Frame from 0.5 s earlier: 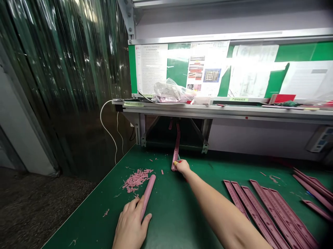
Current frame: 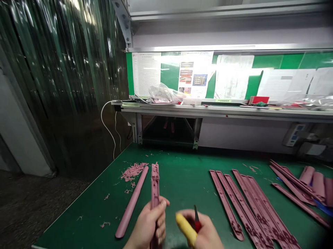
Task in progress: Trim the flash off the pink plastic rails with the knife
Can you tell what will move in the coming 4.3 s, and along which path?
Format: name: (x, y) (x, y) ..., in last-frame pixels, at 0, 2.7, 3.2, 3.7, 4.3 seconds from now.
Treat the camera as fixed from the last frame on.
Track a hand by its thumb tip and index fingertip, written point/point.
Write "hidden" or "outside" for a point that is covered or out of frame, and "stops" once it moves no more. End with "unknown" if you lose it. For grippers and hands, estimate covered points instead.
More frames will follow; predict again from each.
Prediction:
small knife with red handle: hidden (171, 224) outside outside (194, 206)
pink plastic rail: (155, 204) outside outside outside outside
left hand: (166, 196)/(168, 201) (159, 247)/(165, 248) (150, 219)/(154, 214) (154, 214)/(157, 208) (172, 237)/(173, 225)

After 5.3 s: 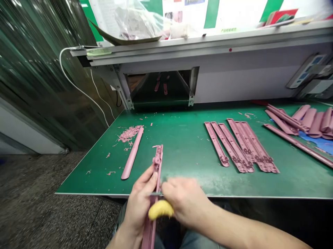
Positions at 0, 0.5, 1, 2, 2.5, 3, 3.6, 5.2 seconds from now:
small knife with red handle: (161, 195) (171, 181) (169, 167) (162, 201) (160, 216) (163, 203) (192, 199) (167, 199)
pink plastic rail: (153, 201) (145, 189) (157, 192) (122, 183) (95, 177) (75, 187) (132, 199) hidden
left hand: (159, 174)/(158, 163) (146, 162)/(150, 160) (153, 184)/(158, 172) unknown
right hand: (156, 201)/(167, 198) (172, 188)/(161, 181) (160, 173)/(166, 184) unknown

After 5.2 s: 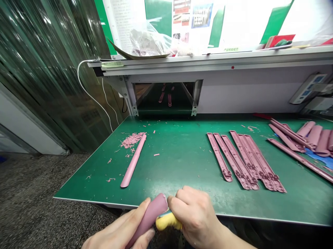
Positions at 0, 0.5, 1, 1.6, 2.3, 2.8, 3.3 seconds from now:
small knife with red handle: (168, 212) (173, 214) (195, 191) outside (153, 239) (155, 231) (180, 188)
pink plastic rail: hidden (123, 227) (133, 198) (138, 193) (135, 194) (145, 188) (165, 176)
right hand: (172, 207)/(178, 216) (162, 220)/(169, 222) (187, 190)/(178, 190) outside unknown

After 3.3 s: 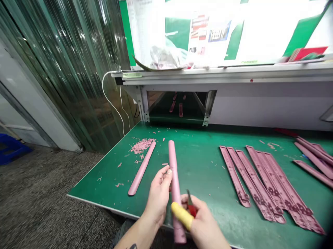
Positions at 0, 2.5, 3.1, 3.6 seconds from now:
small knife with red handle: (191, 206) (188, 207) (194, 222) (194, 212)
pink plastic rail: (143, 167) (130, 202) (135, 203) (141, 204)
pink plastic rail: (176, 190) (236, 176) stops
left hand: (167, 169)/(167, 166) (143, 215)/(166, 202) unknown
right hand: (176, 204)/(175, 207) (185, 244)/(188, 210) (202, 220)/(198, 227) outside/(187, 211)

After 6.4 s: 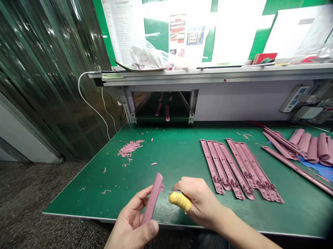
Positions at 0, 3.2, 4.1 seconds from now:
small knife with red handle: (176, 192) (179, 243) (169, 222)
pink plastic rail: (147, 218) outside (63, 229)
left hand: (157, 212)/(157, 186) (117, 244)/(125, 211) outside/(98, 200)
right hand: (173, 199)/(177, 200) outside/(171, 242) (166, 237)/(163, 240)

